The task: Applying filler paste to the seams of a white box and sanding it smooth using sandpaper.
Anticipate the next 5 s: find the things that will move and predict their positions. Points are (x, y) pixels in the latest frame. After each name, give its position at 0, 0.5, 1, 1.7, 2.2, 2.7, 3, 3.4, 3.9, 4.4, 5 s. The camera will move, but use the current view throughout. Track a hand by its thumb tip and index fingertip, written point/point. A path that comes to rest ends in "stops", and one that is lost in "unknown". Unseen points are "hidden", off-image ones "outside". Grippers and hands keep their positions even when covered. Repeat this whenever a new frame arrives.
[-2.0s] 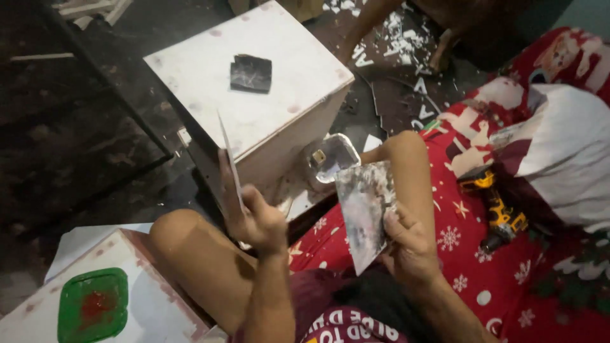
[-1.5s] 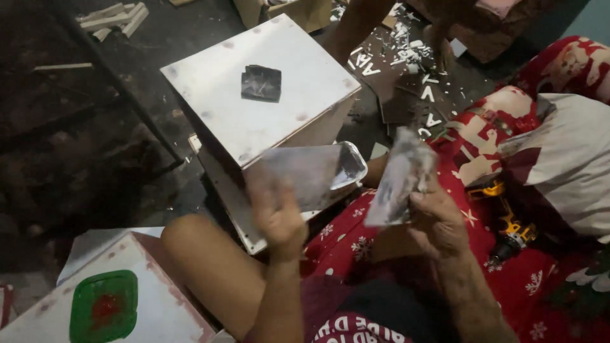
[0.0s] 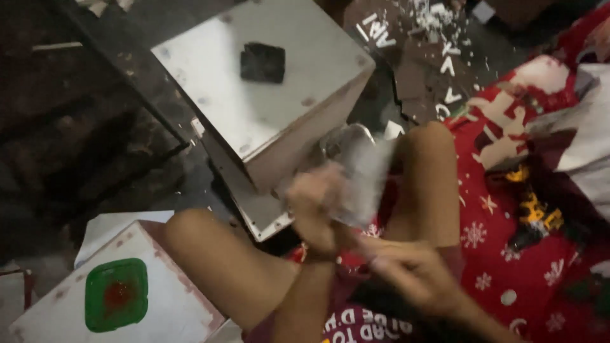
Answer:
smooth gray metal scraper: (338, 181) (187, 226) (225, 181) (245, 173) (233, 171) (205, 167) (193, 218) (413, 192) (451, 117) hidden hidden
filler-crusted metal scraper: (362, 179) (173, 208) (206, 170) (227, 162) (223, 160) (192, 153) (182, 200) (424, 193) (472, 118) (381, 123) (377, 134)
flat wooden stick: (341, 159) (341, 159) (341, 159) (341, 159) (341, 159) (341, 159) (341, 159) (341, 159) (341, 159) (338, 168) (331, 178)
left hand: (351, 204)/(346, 178) (236, 225)/(233, 242) (225, 199)/(223, 203) (244, 193)/(245, 188) (235, 191)/(240, 192) (210, 186)/(211, 180) (206, 232)/(223, 226) (411, 211)/(398, 166) (346, 171)/(334, 155) (343, 177)/(333, 165) (334, 192)/(323, 178)
right hand: (379, 268)/(368, 246) (401, 190)/(390, 181) (362, 114)/(385, 80) (351, 120)/(360, 85) (354, 126)/(367, 92) (356, 135)/(370, 100) (375, 136)/(394, 101) (447, 219)/(413, 212) (470, 138)/(447, 142) (376, 130)/(368, 141) (371, 147)/(364, 154)

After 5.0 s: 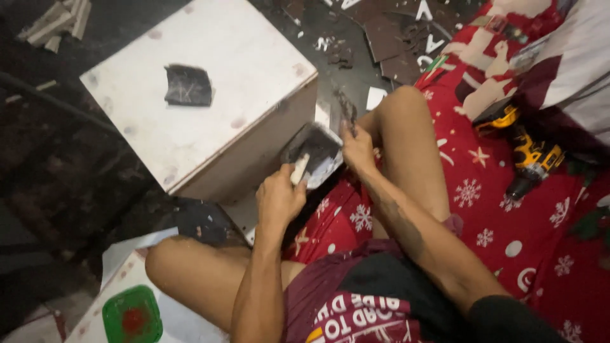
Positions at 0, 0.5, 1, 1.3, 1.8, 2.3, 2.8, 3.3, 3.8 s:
filler-crusted metal scraper: (347, 110) (335, 120) (331, 120) (334, 127) (332, 126) (333, 124) (333, 128) (336, 127) (334, 122)
flat wooden stick: (299, 171) (301, 173) (302, 174) (300, 180) (299, 181) (303, 191) (301, 184) (311, 186) (307, 183)
left hand: (302, 185)/(292, 172) (303, 189)/(293, 175) (306, 193)/(295, 169) (304, 189)/(294, 173) (303, 192)/(292, 177) (295, 207)/(299, 187) (304, 197)/(294, 180) (317, 194)/(306, 189) (313, 187)/(306, 181)
right hand: (343, 126)/(339, 134) (339, 131)/(333, 136) (334, 129)/(331, 127) (335, 137)/(328, 136) (334, 139)/(328, 136) (336, 141)/(327, 139) (335, 143)/(328, 142) (335, 141)/(330, 145) (337, 135)/(333, 145)

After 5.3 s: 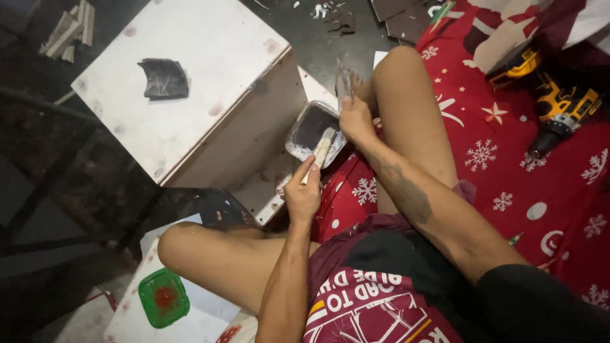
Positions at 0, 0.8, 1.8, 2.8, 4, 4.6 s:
smooth gray metal scraper: hidden hidden (354, 121) (355, 134) hidden (365, 123)
filler-crusted metal scraper: (344, 88) (351, 91) (369, 102) (370, 110) (353, 108) (383, 98)
flat wooden stick: (318, 156) (302, 150) (304, 159) (319, 157) (306, 152) (324, 138)
left hand: (315, 169)/(312, 156) (282, 172)/(284, 160) (265, 201)/(275, 164) (310, 201)/(303, 164) (286, 183)/(286, 168) (323, 183)/(310, 156)
right hand: (348, 99)/(343, 108) (352, 105)/(348, 115) (384, 92)/(381, 84) (386, 99)/(381, 99) (377, 119)/(365, 103) (402, 101)/(399, 89)

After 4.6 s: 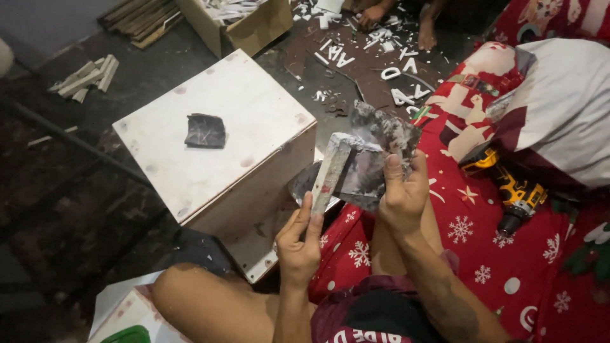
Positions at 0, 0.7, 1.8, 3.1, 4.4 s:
smooth gray metal scraper: (362, 171) (365, 189) (344, 162) (328, 179) (353, 170)
filler-crusted metal scraper: (377, 155) (372, 173) (348, 154) (330, 178) (361, 161)
flat wooden stick: (325, 181) (309, 186) (305, 189) (306, 192) (270, 201)
left hand: (320, 219)/(312, 195) (298, 223)/(292, 200) (294, 208)/(290, 194) (305, 211)/(306, 208) (243, 233)/(246, 218)
right hand: (391, 159)/(389, 151) (391, 162)/(384, 150) (366, 147)/(354, 146) (343, 175)/(331, 179) (383, 154)/(374, 148)

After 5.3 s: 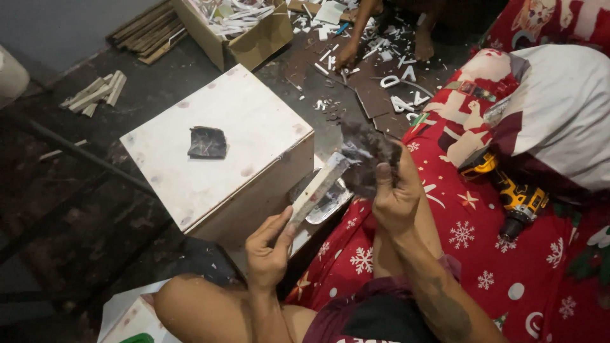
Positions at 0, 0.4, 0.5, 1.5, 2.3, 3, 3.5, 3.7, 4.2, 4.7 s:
smooth gray metal scraper: (365, 167) (361, 170) (360, 171) (353, 177) (346, 190) (290, 220) (300, 217) (299, 218) (304, 219) (324, 215)
filler-crusted metal scraper: (370, 157) (354, 165) (355, 163) (361, 167) (355, 178) (345, 175) (338, 187) (334, 197) (344, 204) (369, 196)
flat wooden stick: (315, 192) (305, 199) (305, 197) (306, 206) (303, 210) stops
left hand: (293, 230)/(292, 211) (282, 228)/(284, 214) (280, 226)/(284, 214) (317, 213)/(294, 201) (344, 239)/(331, 200) (282, 227)/(268, 217) (292, 224)/(278, 202) (289, 223)/(272, 204) (299, 250)/(302, 230) (315, 248)/(329, 205)
right hand: (378, 166)/(374, 152) (371, 180)/(362, 172) (370, 178)/(363, 174) (385, 158)/(375, 158) (386, 165)/(369, 164) (368, 177)/(356, 164) (348, 200)/(336, 198) (344, 203)/(337, 208) (374, 185)/(354, 194) (384, 190)/(376, 199)

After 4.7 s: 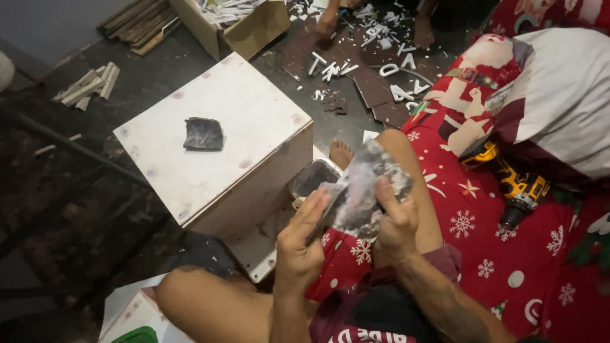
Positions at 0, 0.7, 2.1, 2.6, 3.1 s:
smooth gray metal scraper: (324, 208) (325, 203) (301, 210) (316, 229) (304, 225)
filler-crusted metal scraper: (370, 189) (368, 184) (351, 197) (377, 185) (353, 196)
left hand: (315, 241)/(329, 198) (334, 234)/(340, 194) (301, 224)/(294, 198) (308, 232)/(316, 202) (288, 227)/(277, 206)
right hand: (385, 182)/(376, 191) (364, 194)/(357, 195) (370, 188)/(360, 205) (396, 178)/(386, 188) (356, 204)/(351, 213)

